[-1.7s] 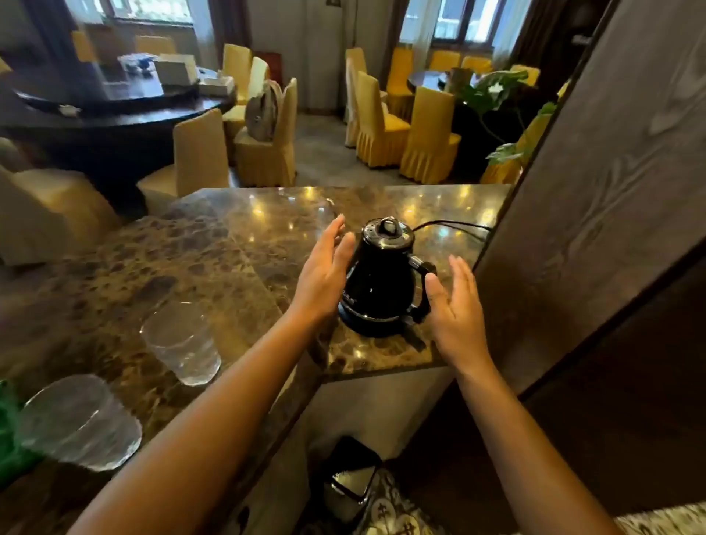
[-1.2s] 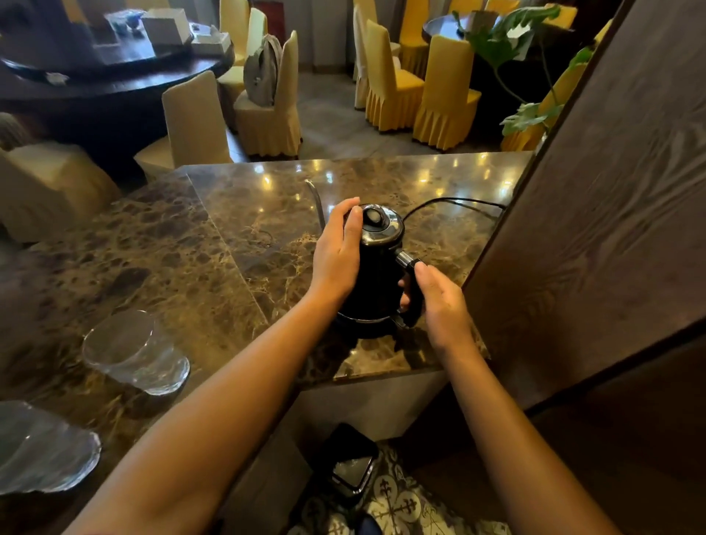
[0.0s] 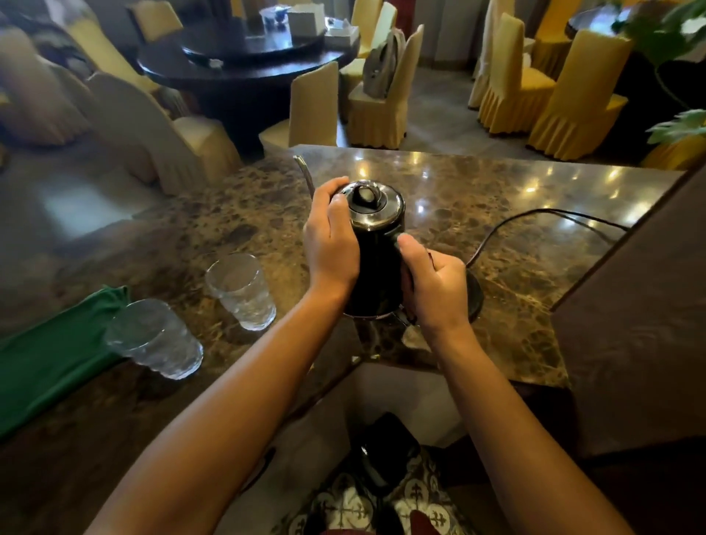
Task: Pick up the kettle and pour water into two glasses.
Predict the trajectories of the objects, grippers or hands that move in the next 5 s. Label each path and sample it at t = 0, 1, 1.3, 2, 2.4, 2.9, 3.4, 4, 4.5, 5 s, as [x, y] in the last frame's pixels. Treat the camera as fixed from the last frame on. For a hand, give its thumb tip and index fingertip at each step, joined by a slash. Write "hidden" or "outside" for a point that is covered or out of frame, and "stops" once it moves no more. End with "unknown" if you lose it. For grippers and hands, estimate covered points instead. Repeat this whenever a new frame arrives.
black gooseneck kettle: [373, 254] [347, 289] [347, 290] [346, 290] [346, 292] [351, 292] [363, 330] [386, 343] [385, 348] [385, 342]
clear drinking glass: [243, 291] [243, 291] [243, 291] [243, 291] [244, 300] [248, 328] [238, 344] stops
left hand: [336, 198]/[351, 184] [296, 270]/[292, 248] [241, 323]/[237, 305] [263, 279]/[198, 262] [268, 298]/[229, 276] [272, 331]/[237, 298] [259, 357]/[231, 313] [264, 354]/[230, 313] stops
right hand: [404, 235]/[407, 286] [384, 274]/[391, 318] [387, 274]/[386, 315] [384, 274]/[388, 316] [379, 275]/[381, 306] [377, 252]/[410, 288] [395, 284]/[444, 316] [403, 284]/[458, 319] [387, 283]/[438, 322] [379, 279]/[423, 309]

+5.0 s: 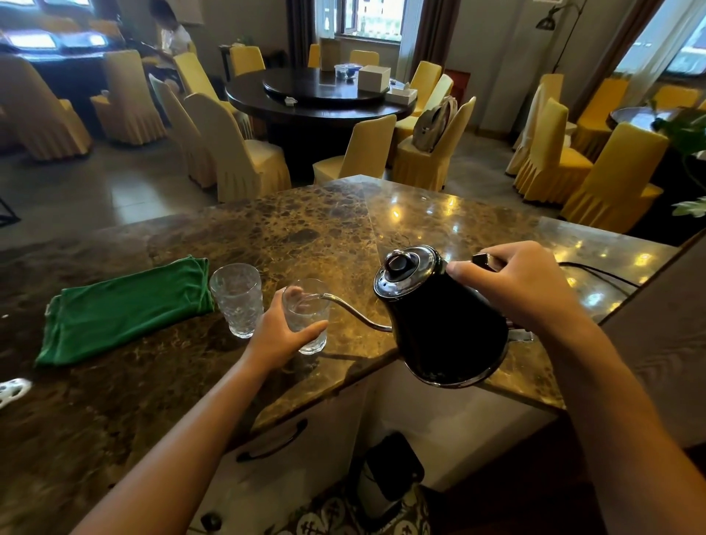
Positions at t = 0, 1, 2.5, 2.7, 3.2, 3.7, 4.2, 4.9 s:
black gooseneck kettle: [441, 318] [440, 310] [423, 345] [418, 351] [430, 346] [440, 342] [435, 339] [391, 323]
clear drinking glass: [307, 314] [308, 314] [314, 313] [313, 313] [329, 287] [360, 269] [359, 267] [362, 263]
left hand: [329, 326]/[301, 291] [328, 326]/[300, 289] [329, 324]/[303, 290] [331, 325]/[303, 290] [349, 291]/[318, 266] [379, 273]/[342, 251] [379, 273]/[336, 250] [299, 346]/[282, 329]
right hand: [449, 264]/[479, 292] [441, 257]/[474, 277] [478, 304]/[489, 331] [474, 314]/[484, 344] [499, 320]/[503, 355] [509, 321]/[518, 357] [501, 316]/[506, 350] [446, 294]/[460, 326]

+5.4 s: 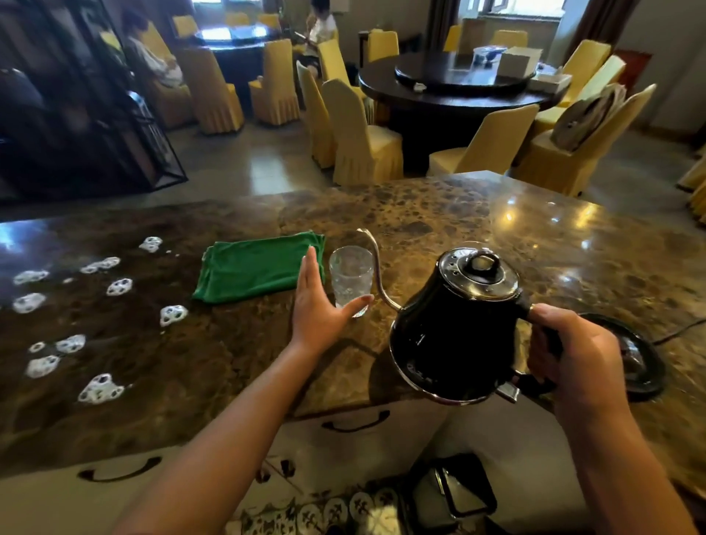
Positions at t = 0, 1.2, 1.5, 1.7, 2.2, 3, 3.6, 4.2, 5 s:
black gooseneck kettle: [459, 328] [472, 312] [485, 314] [484, 314] stops
clear drinking glass: [352, 279] [344, 304] stops
left hand: [373, 297]/[310, 248] [365, 315]/[340, 284] stops
right hand: [536, 308]/[538, 345] [532, 266]/[545, 307] [531, 262]/[551, 302] [522, 261]/[540, 296] [511, 263]/[534, 291] [503, 270]/[540, 305] [501, 263]/[541, 299] [497, 264]/[537, 295] [502, 267]/[548, 300]

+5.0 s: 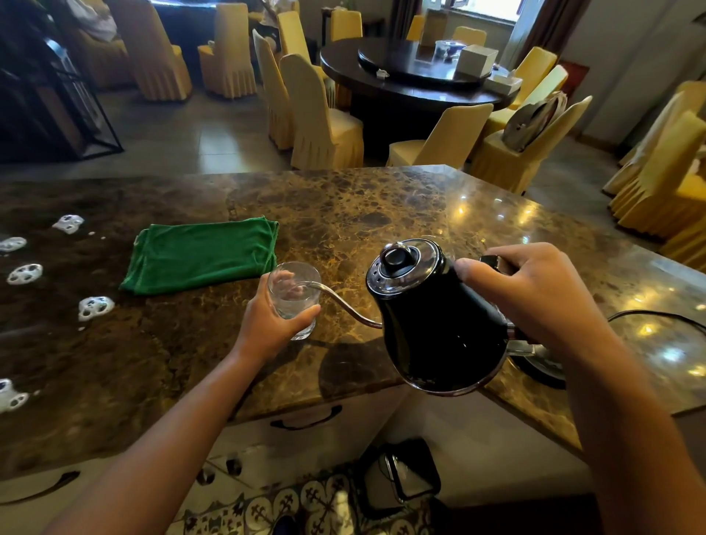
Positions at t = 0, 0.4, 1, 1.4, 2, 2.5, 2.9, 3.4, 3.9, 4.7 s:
black gooseneck kettle: [437, 318] [428, 342] [429, 344] [446, 350] [484, 368] [509, 379] [499, 373] [524, 377] [561, 372] [635, 340]
clear drinking glass: [295, 299] [295, 299] [295, 299] [295, 299] [335, 284] [345, 267] stops
left hand: [317, 310]/[292, 278] [318, 309]/[295, 277] [320, 311]/[295, 278] [322, 309]/[295, 278] [359, 294]/[331, 261] [370, 277]/[339, 248] [370, 279]/[341, 250] [362, 284]/[316, 244] [505, 329]/[494, 294] [639, 274]/[652, 269]
right hand: [458, 265]/[499, 299] [478, 289]/[491, 329] [505, 319]/[519, 356] [527, 335]/[541, 376] [573, 364]/[581, 408] [597, 383]/[602, 422] [586, 379]/[596, 420] [613, 380]/[623, 430] [662, 384]/[632, 419] outside/[701, 388]

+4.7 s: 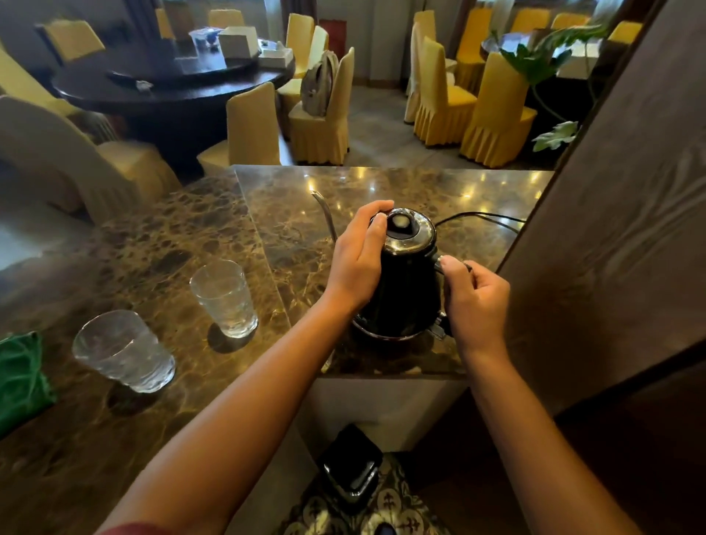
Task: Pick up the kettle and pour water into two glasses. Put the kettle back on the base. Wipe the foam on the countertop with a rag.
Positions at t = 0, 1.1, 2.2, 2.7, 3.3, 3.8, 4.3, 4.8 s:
black gooseneck kettle: [399, 278] [386, 267] [374, 276] [374, 276] [374, 276] hidden hidden hidden
green cloth rag: [20, 381] [20, 381] [20, 381] [20, 381] [20, 381] [20, 381] [20, 381] outside
left hand: [378, 218]/[389, 206] [365, 218]/[377, 209] [128, 318]/[141, 281] outside outside outside outside outside
right hand: [445, 256]/[454, 292] [422, 250]/[429, 281] [235, 309]/[262, 237] [15, 372]/[55, 270] outside outside outside outside

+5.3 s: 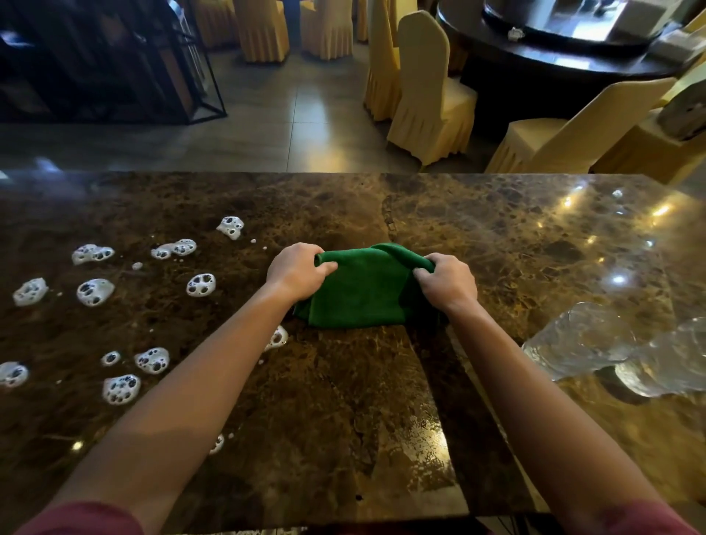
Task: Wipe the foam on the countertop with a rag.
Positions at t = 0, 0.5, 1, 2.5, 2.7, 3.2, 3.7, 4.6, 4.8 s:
green cloth rag: [366, 287] [371, 260] [346, 326] outside outside [184, 453] [235, 373] [256, 355] [252, 315]
left hand: [335, 260]/[326, 258] [313, 247]/[316, 246] [280, 330]/[273, 299] outside outside [150, 412]/[173, 372] [216, 345]/[223, 300] outside outside
right hand: [417, 266]/[418, 263] [435, 236]/[431, 226] [391, 278]/[388, 252] outside outside/[148, 515] [238, 381]/[232, 352] [297, 316]/[302, 276] [238, 325]/[294, 314] [237, 287]/[287, 276]

